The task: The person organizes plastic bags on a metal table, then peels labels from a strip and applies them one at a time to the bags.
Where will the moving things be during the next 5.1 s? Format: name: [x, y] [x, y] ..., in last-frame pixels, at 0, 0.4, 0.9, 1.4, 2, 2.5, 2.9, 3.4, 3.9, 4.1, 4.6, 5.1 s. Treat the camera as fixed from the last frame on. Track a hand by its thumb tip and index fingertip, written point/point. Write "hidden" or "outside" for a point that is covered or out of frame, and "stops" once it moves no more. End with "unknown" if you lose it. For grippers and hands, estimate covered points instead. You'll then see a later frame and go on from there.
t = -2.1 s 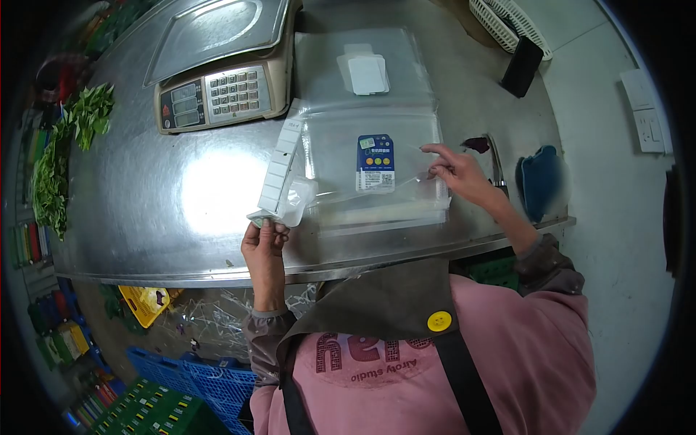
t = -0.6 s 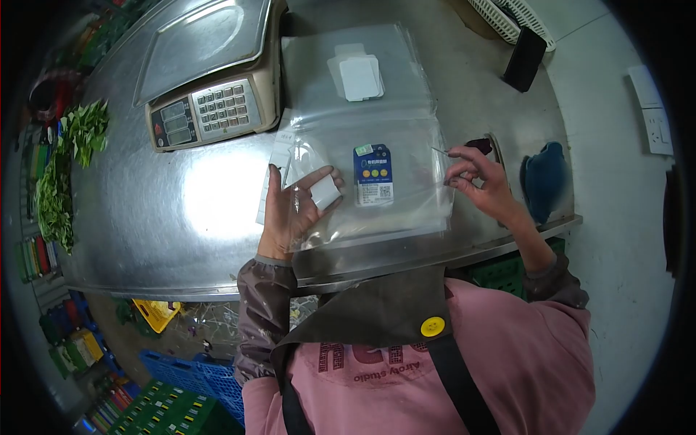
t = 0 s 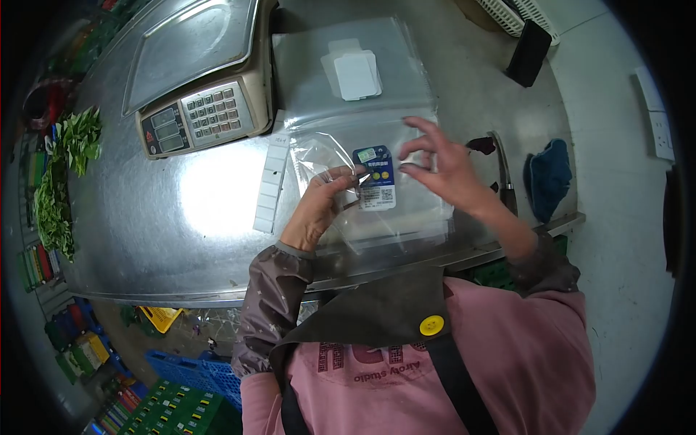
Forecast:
white label strip: [339, 190] [321, 176] [320, 176] [345, 145] [336, 100] [328, 107] [321, 97] [245, 168] [164, 395] [196, 388] [249, 348] [269, 323]
plain clear plastic bag: [364, 185] [355, 186] [353, 185] [363, 168] [372, 90] [377, 92] [375, 80] [312, 88] [179, 355] [178, 334] [266, 315] hidden
clear bag with blue label: [375, 181] [375, 181] [375, 181] [375, 181] [375, 181] [375, 181] [375, 181] [380, 209] [376, 195] [376, 177] [372, 170] [372, 173]
small green and white sticker: [367, 154] [361, 155] [390, 85] [500, 48] hidden hidden hidden hidden hidden hidden hidden hidden
left hand: [353, 177]/[361, 168] [358, 177]/[366, 166] [360, 178]/[366, 165] [338, 115]/[352, 116] [316, 75]/[338, 73] [310, 82]/[332, 79] [306, 75]/[321, 71] [216, 145]/[229, 133] [160, 389]/[158, 383] [184, 390]/[180, 382] [244, 319]/[248, 315] [278, 326]/[283, 326]
right hand: [408, 170]/[408, 121] [374, 167]/[358, 125] [398, 123]/[397, 90] [483, 85]/[502, 64] [401, 207]/[396, 182] [373, 147]/[352, 127] [384, 157]/[358, 137] [439, 249]/[409, 227] [386, 160]/[361, 141] [376, 140]/[352, 123] [382, 136]/[368, 111] [406, 163]/[411, 127]

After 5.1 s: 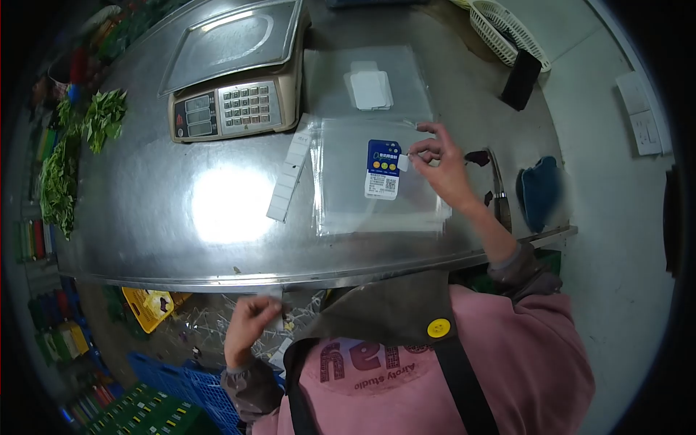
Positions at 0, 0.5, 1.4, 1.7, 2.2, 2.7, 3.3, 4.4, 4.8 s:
white label strip: [272, 304] [339, 205] [336, 181] [336, 182] [322, 185] [291, 194] [322, 187] [323, 193] [290, 202]
clear bag with blue label: [382, 171] [382, 169] [382, 169] [382, 169] [384, 171] [385, 167] [383, 81] stops
small green and white sticker: hidden [353, 195] [382, 143] [375, 144] [379, 145] [381, 141] hidden hidden hidden
left hand: [280, 307]/[285, 310] [361, 214]/[360, 199] [362, 207]/[359, 194] [359, 210]/[358, 197] [345, 200]/[347, 190] [306, 203]/[308, 192] [352, 208]/[350, 196] [338, 209]/[337, 183] [288, 206]/[288, 188]
right hand: [413, 158]/[418, 128] [364, 200]/[360, 177] [390, 145]/[398, 123] [384, 145]/[385, 119] [426, 198]/[418, 157] [435, 177]/[425, 146] [459, 67]/[462, 64] [432, 187]/[432, 174] [431, 125]/[431, 131]

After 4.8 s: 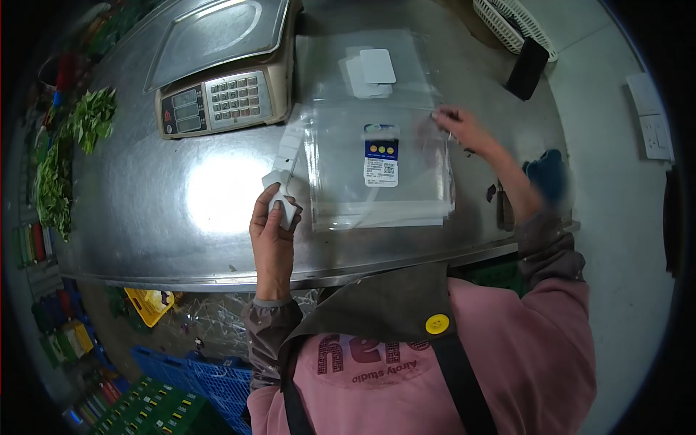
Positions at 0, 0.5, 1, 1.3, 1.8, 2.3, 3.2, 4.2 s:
white label strip: [282, 201] [304, 200] [333, 214] [337, 210] [327, 206] [343, 222] [342, 220] [331, 221]
clear bag with blue label: [381, 147] [377, 70] [377, 70] [377, 70] [377, 70] [377, 70] [377, 70] hidden
clear bag with blue label: hidden [380, 159] [380, 159] [380, 159] [380, 159] [380, 159] [383, 160] [380, 68]
small green and white sticker: hidden hidden hidden [351, 227] [345, 224] [383, 164] [377, 131] hidden
left hand: [280, 206]/[279, 186] [321, 205]/[310, 180] [330, 210]/[335, 193] [336, 219]/[330, 196] [326, 211]/[337, 202] [336, 201]/[344, 196] [340, 205]/[338, 194] [322, 203]/[324, 195]
right hand: [432, 116]/[432, 122] [419, 91]/[418, 83] [343, 233]/[347, 217] [346, 212]/[351, 224] [353, 214]/[360, 200] [385, 160]/[391, 159] [427, 182]/[426, 164] [413, 164]/[408, 139]

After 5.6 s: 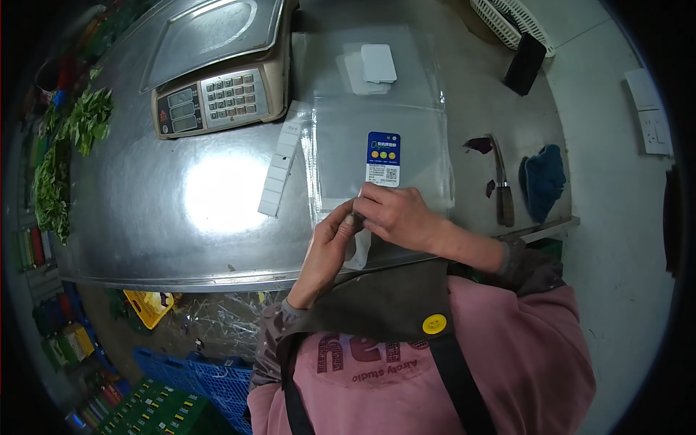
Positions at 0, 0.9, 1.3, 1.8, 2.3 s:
white label strip: [358, 237] [374, 234] [379, 240] [369, 223] [370, 222]
left hand: [354, 212]/[361, 205] [365, 220]/[352, 184] [364, 209]/[373, 201] [338, 200]/[344, 190] [339, 201]/[345, 191]
right hand: [365, 225]/[365, 209] [371, 218]/[369, 200] [382, 222]/[374, 210] [388, 136]/[393, 136] [403, 139]/[410, 123]

